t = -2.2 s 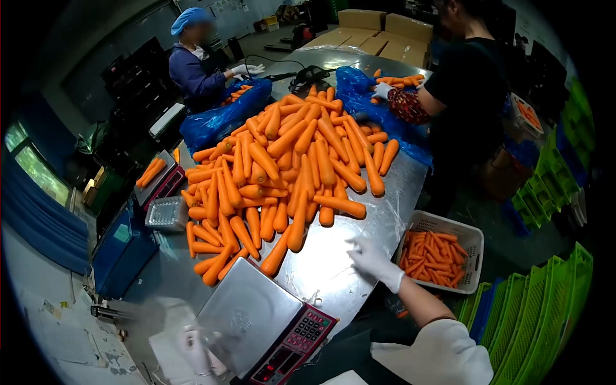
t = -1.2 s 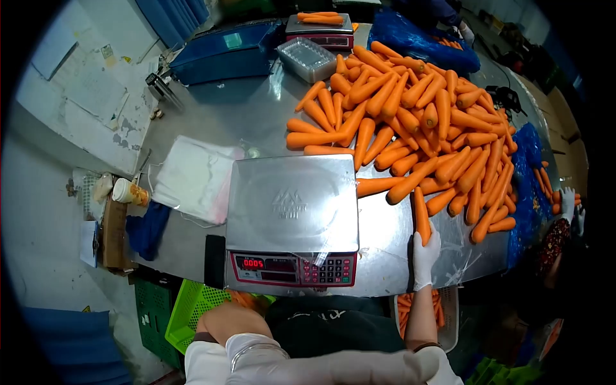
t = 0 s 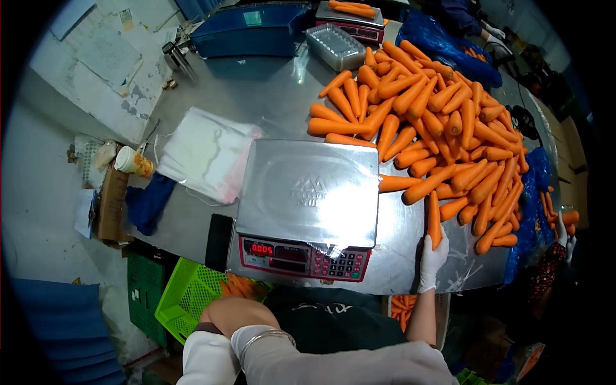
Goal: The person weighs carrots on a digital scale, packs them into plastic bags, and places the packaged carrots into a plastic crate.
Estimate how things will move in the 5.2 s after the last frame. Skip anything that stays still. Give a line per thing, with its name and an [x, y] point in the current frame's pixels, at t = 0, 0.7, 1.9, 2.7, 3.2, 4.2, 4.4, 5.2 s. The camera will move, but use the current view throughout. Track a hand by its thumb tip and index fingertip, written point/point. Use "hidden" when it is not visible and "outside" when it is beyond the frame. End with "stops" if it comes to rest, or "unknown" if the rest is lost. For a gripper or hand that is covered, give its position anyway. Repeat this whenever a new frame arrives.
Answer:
clear plastic bag: [306, 194] [306, 194] [328, 193] [324, 190] [302, 191] [282, 200] [289, 201] [305, 211]
tapered carrot: [434, 219] [433, 221] [298, 219] [298, 219] [298, 219] [285, 216] [286, 215] [291, 221]
tapered carrot: [398, 183] [398, 183] [386, 183] [289, 185] [289, 185] [296, 199] [302, 201] [313, 211]
thick carrot: hidden hidden [416, 234] [378, 229] [416, 228] [291, 170] [308, 173] [330, 188]
left hand: outside [366, 331]/[379, 265] [332, 209]/[329, 206] [316, 204]/[317, 202] [313, 210]/[311, 206] [308, 247]/[322, 253] [291, 248]/[298, 250] [285, 263]/[289, 271]
right hand: [429, 237]/[440, 227] [435, 237]/[441, 229] [385, 186]/[383, 171] [383, 232]/[394, 217] [441, 250]/[438, 233] [346, 196]/[343, 185] [359, 210]/[356, 206] [358, 242]/[357, 249]

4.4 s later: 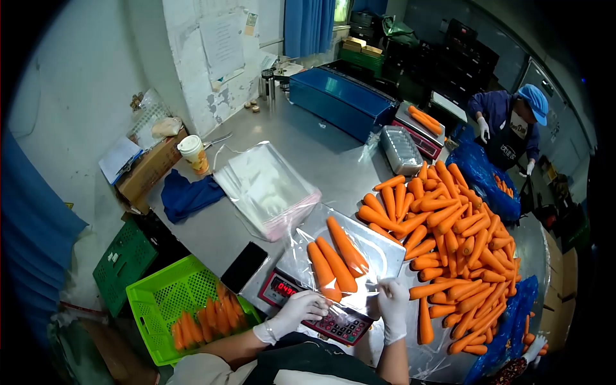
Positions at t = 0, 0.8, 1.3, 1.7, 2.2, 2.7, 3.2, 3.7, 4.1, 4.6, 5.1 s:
clear plastic bag: [335, 262] [341, 274] [360, 264] [364, 266] [367, 272] [367, 277] [372, 261] [372, 261] [372, 276] stops
tapered carrot: [323, 271] [323, 277] [357, 281] [356, 282] [353, 285] [349, 286] [360, 240] [363, 239] [361, 255] [360, 259] [358, 263]
tapered carrot: [337, 266] [341, 277] [366, 269] [366, 269] [364, 275] [362, 279] [372, 246] [375, 244] [374, 260] [373, 263] [367, 266]
thick carrot: [347, 246] [359, 265] [376, 246] [377, 247] [379, 256] [378, 261] [384, 255] [386, 251] [386, 266] [385, 266] [382, 272]
left hand: [318, 297]/[323, 301] [307, 307]/[306, 315] [302, 275]/[299, 282] [306, 303]/[306, 294] [329, 309]/[330, 317] [332, 318]/[331, 325] [321, 300]/[318, 305] [324, 298]/[321, 304] [324, 326]/[320, 329] [323, 329]/[319, 331] [322, 314]/[333, 302]
right hand: [380, 288]/[380, 284] [370, 311]/[365, 317] [399, 293]/[393, 299] [405, 297]/[397, 302] [400, 311]/[392, 316] [388, 314]/[383, 319] [395, 310]/[388, 315] [395, 308]/[389, 312] [372, 338]/[377, 336] [337, 346]/[342, 342] [419, 336]/[425, 334]

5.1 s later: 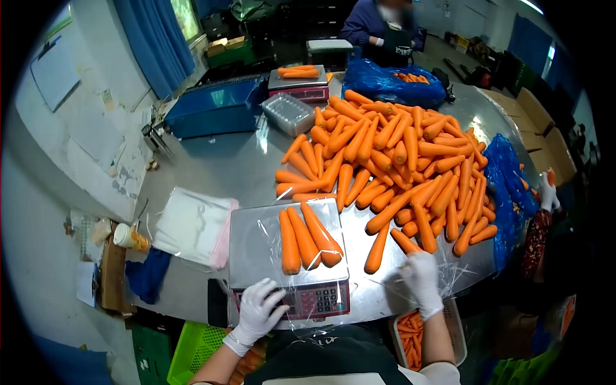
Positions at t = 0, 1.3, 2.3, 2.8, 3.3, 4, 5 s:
clear plastic bag: [309, 248] [331, 257] [184, 375] [230, 329] [227, 334] [243, 344] [243, 344]
tapered carrot: [289, 243] [319, 261] hidden hidden hidden hidden hidden
tapered carrot: [304, 239] [331, 257] hidden hidden hidden hidden hidden
thick carrot: [321, 235] [344, 255] hidden hidden hidden hidden hidden
sealed bag of three carrots: hidden hidden [219, 324] [219, 324] [219, 324] [211, 332] [208, 298]
left hand: [286, 307]/[283, 292] [357, 306]/[354, 308] [179, 375]/[179, 375] [216, 328]/[216, 328] [213, 331]/[210, 331] [218, 328]/[217, 329] [146, 303]/[146, 302]
right hand: [401, 269]/[406, 264] [361, 251]/[329, 252] [271, 271]/[272, 262] [283, 280]/[278, 256] [272, 253]/[271, 230] [253, 264]/[234, 247] [231, 331]/[218, 280]

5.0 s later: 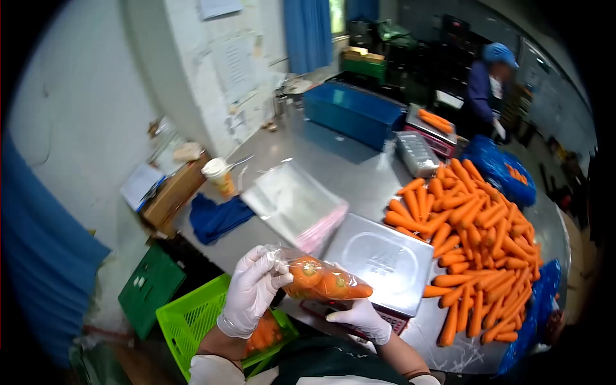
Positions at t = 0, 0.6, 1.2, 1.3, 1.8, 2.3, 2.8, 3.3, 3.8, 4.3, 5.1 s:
sealed bag of three carrots: [322, 279] [395, 279] [390, 277] [390, 279] [348, 299] [211, 306] [233, 296] [235, 294] [240, 294] [239, 293] [247, 293]
left hand: [267, 256]/[270, 256] [368, 232]/[374, 233] [360, 224]/[371, 221] [360, 225]/[369, 225] [292, 266]/[303, 274] [201, 299]/[199, 302] [231, 291]/[230, 289] [240, 302]/[244, 297] [260, 303]/[258, 300] [243, 298]/[241, 299] [256, 302]/[252, 301]
right hand: [326, 318]/[332, 267] [405, 289]/[403, 280] [413, 271]/[404, 265] [412, 273]/[403, 268] [366, 298]/[355, 286] [361, 292]/[352, 282] [347, 277]/[353, 275] [344, 270]/[354, 270] [363, 274]/[364, 272] [371, 280]/[370, 277] [352, 282]/[349, 282]

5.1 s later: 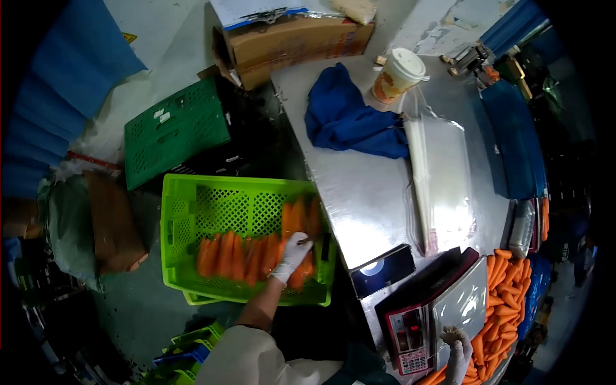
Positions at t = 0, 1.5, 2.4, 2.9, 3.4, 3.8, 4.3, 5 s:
clear plastic bag: hidden hidden hidden [451, 194] [441, 178] [491, 267] [461, 315] [470, 329]
long thick carrot: [431, 380] [431, 380] [431, 380] [431, 380] [431, 380] [430, 377] outside [437, 370]
left hand: [310, 241]/[305, 236] [207, 259]/[209, 257] [332, 171]/[334, 150] [440, 211]/[438, 207] [453, 157]/[451, 154] [479, 284]/[486, 278] [454, 328]/[469, 312] [458, 342]/[458, 342]
right hand: [456, 341]/[450, 334] [478, 332]/[475, 328] [465, 369]/[463, 364] outside outside [418, 382]/[427, 384] outside outside

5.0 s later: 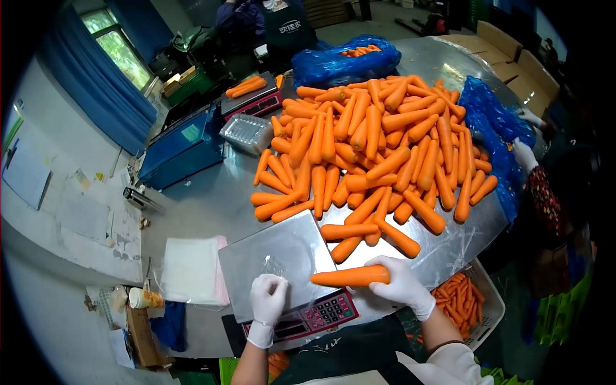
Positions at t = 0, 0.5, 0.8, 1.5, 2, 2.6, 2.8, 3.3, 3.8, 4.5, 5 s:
clear plastic bag: [269, 269] [273, 267] [274, 269] [265, 276] [261, 280] [258, 279] [269, 280] [275, 279] [272, 280] [271, 284] [287, 294]
long thick carrot: [351, 277] [278, 294] [278, 294] [278, 294] [278, 294] [264, 296] [270, 295] [272, 293] [270, 294] [259, 299] [275, 315]
slender carrot: [397, 237] [395, 235] [357, 272] [260, 276] [260, 276] [261, 278] [260, 277] [262, 276] [262, 277] [257, 277] [286, 299]
tapered carrot: [348, 231] [348, 231] [348, 231] [347, 229] [385, 242] [251, 266] [251, 266] [252, 265] [252, 265] [251, 265] [292, 287]
left hand: [284, 283]/[282, 284] [295, 282]/[293, 281] [290, 280]/[288, 280] [211, 291]/[214, 282] [297, 298]/[275, 275] [291, 305]/[276, 289] [303, 331]/[302, 328] [305, 309]/[318, 310] [306, 315]/[316, 316] [289, 325]/[302, 327] [287, 343]/[296, 348]
right hand: [374, 282]/[369, 265] [406, 251]/[412, 233] [378, 278]/[370, 264] [332, 237]/[328, 222] [403, 242]/[409, 216] [293, 293]/[283, 274] [314, 294]/[307, 285] [318, 303]/[313, 297] [305, 313]/[294, 292] [321, 259]/[323, 260] [332, 311]/[337, 313]

